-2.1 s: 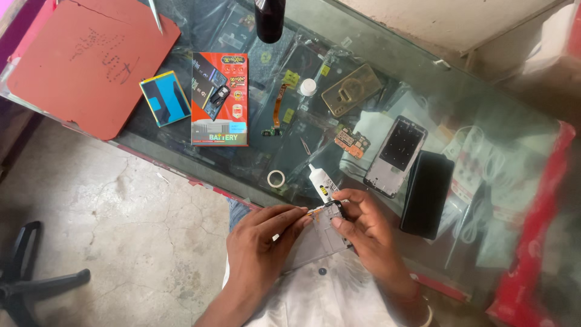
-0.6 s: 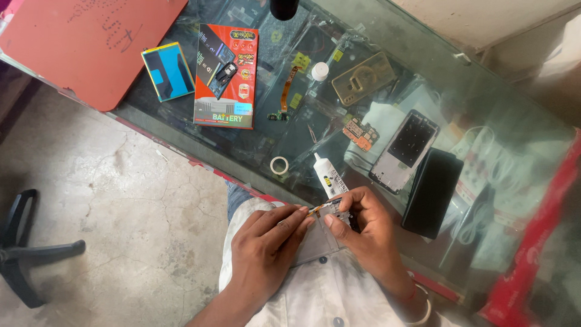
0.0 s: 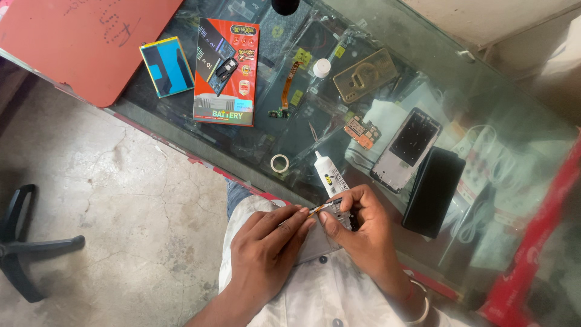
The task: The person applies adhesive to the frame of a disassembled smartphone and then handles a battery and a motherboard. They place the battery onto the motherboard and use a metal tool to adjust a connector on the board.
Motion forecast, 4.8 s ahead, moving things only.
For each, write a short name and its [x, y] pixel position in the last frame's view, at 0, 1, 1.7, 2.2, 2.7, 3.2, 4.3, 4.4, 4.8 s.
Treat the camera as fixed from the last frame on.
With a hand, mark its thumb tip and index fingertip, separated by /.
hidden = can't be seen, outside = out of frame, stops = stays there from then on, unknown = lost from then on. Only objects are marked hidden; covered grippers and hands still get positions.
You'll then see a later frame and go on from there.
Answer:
grey smartphone midframe: [312, 235] [312, 234] [314, 234] [316, 215] [314, 213] [313, 214] [311, 212] [314, 211] [345, 162]
tiny gold button flex cable: [318, 209] [317, 208] [320, 214] [310, 185] [307, 188] [302, 189] [298, 193] [294, 194] [260, 176]
left hand: [308, 226]/[305, 212] [309, 225]/[301, 202] [314, 231]/[310, 198] [304, 214]/[294, 170] [302, 225]/[303, 183] [302, 216]/[296, 187] [294, 204]/[292, 195] [289, 205]/[289, 196] [253, 190]/[260, 186]
right hand: [327, 215]/[343, 209] [327, 216]/[344, 204] [328, 216]/[339, 183] [341, 195]/[357, 156] [341, 189]/[356, 147] [337, 194]/[354, 149] [335, 192]/[354, 152] [337, 193]/[355, 152] [375, 144]/[390, 124]

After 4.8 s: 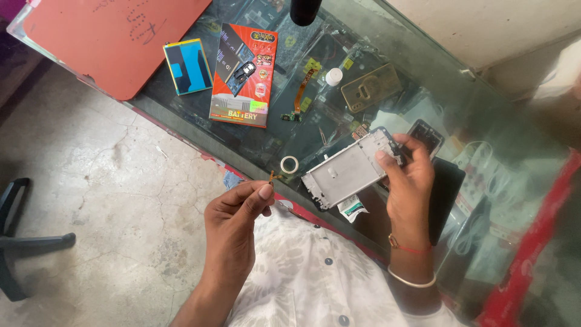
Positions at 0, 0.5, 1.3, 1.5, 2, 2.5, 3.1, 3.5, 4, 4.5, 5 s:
grey smartphone midframe: [351, 169] [337, 160] [341, 160] [341, 160] [341, 160] [341, 160] [341, 160] [341, 160] [347, 163] [361, 204] [342, 214]
tiny gold button flex cable: [271, 178] [279, 180] [308, 195] [312, 200] [312, 197] [312, 195] [300, 175] [292, 161] [282, 146] stops
white and teal glue tube: [349, 203] [349, 203] [349, 203] [349, 203] [349, 203] [349, 203] [349, 203] [365, 195] [358, 208] [448, 218] [456, 259]
left hand: [265, 191]/[271, 188] [271, 194]/[280, 191] [297, 203]/[307, 203] [307, 212]/[312, 207] [317, 220]/[316, 218] [294, 196]/[300, 196] [261, 143]/[257, 144] [283, 140]/[278, 137] [322, 164]/[324, 156] [314, 221]/[323, 197] [330, 239]/[329, 211]
right hand: [381, 153]/[395, 136] [363, 140]/[381, 123] [319, 200]/[314, 191] [324, 204]/[319, 200] [326, 222]/[329, 220] [319, 219]/[331, 195] [388, 196]/[383, 200] [343, 211]/[361, 197] [351, 214]/[354, 199] [468, 236]/[459, 216] [465, 253]/[470, 238]

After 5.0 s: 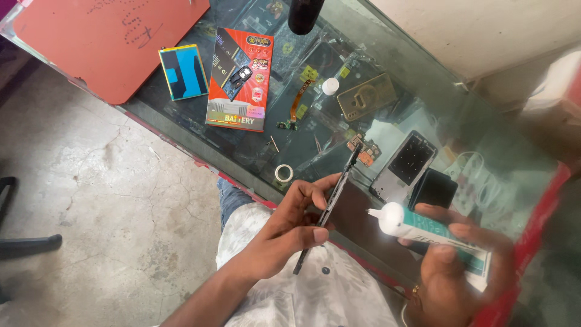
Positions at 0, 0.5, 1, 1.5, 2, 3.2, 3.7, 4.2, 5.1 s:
grey smartphone midframe: [330, 205] [339, 217] [343, 221] [344, 222] [346, 222] [344, 227] stops
white and teal glue tube: [434, 240] [443, 243] [430, 228] [433, 225] [441, 228] [454, 230] [464, 229] [473, 225] [464, 243]
left hand: [319, 234]/[319, 207] [338, 247]/[329, 212] [339, 253]/[332, 220] [341, 253]/[334, 219] [342, 253]/[335, 219] [340, 258]/[334, 223] stops
right hand: [449, 248]/[455, 235] [489, 243]/[494, 238] [467, 231]/[476, 234] [464, 236]/[475, 238] [465, 235]/[476, 237] [480, 229]/[490, 231] [484, 227]/[496, 229] [482, 224]/[491, 227] [468, 238]/[475, 240]

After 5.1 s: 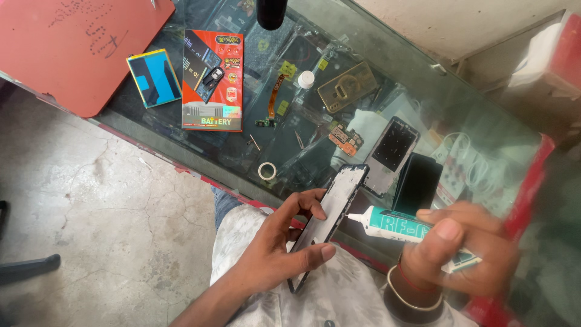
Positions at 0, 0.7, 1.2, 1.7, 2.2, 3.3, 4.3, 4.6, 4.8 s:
grey smartphone midframe: [328, 223] [283, 198] [244, 174] [328, 193] [335, 189] [341, 180] stops
tiny gold button flex cable: [254, 143] [254, 143] [254, 143] [254, 143] [257, 145] hidden [303, 202] [308, 198] [309, 198]
white and teal glue tube: [412, 232] [436, 203] [336, 204] [342, 204] [350, 205] stops
left hand: [327, 251]/[319, 219] [282, 218]/[281, 190] [215, 192]/[232, 169] [292, 191]/[301, 186] [252, 150]/[247, 142] [245, 148]/[242, 147] [293, 200]/[296, 197] [275, 189]/[279, 189] [275, 192]/[267, 201]
right hand: [451, 221]/[461, 222] [492, 189]/[466, 189] [353, 200]/[361, 190] [340, 211]/[341, 186] [342, 198]/[357, 178] [362, 197]/[377, 184] [309, 210]/[316, 195] [320, 206]/[327, 192] [320, 205]/[327, 192]

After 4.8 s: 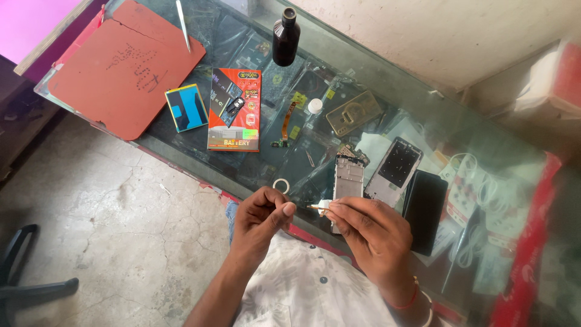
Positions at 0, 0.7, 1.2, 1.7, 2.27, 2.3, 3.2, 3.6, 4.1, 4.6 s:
grey smartphone midframe: [349, 192] [349, 192] [349, 192] [357, 200] [366, 200] [366, 200] [342, 198] [325, 198] [314, 197] [303, 196]
tiny gold button flex cable: [318, 208] [321, 226] [282, 175] [275, 174] [279, 173] [279, 173] [279, 173] hidden hidden hidden
left hand: [289, 206]/[282, 215] [307, 229]/[309, 224] [274, 181]/[273, 176] [267, 170]/[263, 166] [260, 170]/[254, 172] [260, 170]/[253, 173] [293, 169]/[321, 169] [279, 166]/[333, 158] [268, 170]/[326, 162] [258, 171]/[314, 162]
right hand: [330, 216]/[335, 203] [328, 235]/[333, 220] [376, 213]/[385, 204] [330, 230]/[374, 203] [344, 233]/[387, 208] [345, 234]/[389, 209] [383, 228]/[350, 213] [367, 227]/[329, 213] [344, 228]/[329, 215] [338, 233]/[327, 214]

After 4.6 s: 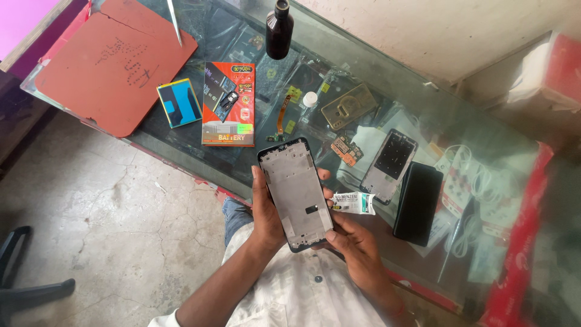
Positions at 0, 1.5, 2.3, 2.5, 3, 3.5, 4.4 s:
grey smartphone midframe: [297, 194] [279, 195] [277, 194] [277, 194] [276, 197] [277, 198] [270, 187]
left hand: [250, 169]/[308, 159] [235, 172]/[288, 161] [233, 169]/[287, 161] [233, 170]/[286, 161] [232, 171]/[286, 162] [234, 173]/[286, 164] [264, 156]/[295, 146]
right hand: [333, 231]/[322, 212] [393, 216]/[372, 241] [369, 217]/[355, 230] [368, 216]/[354, 230] [368, 217]/[353, 230] [369, 221]/[354, 233] [492, 312]/[473, 307]

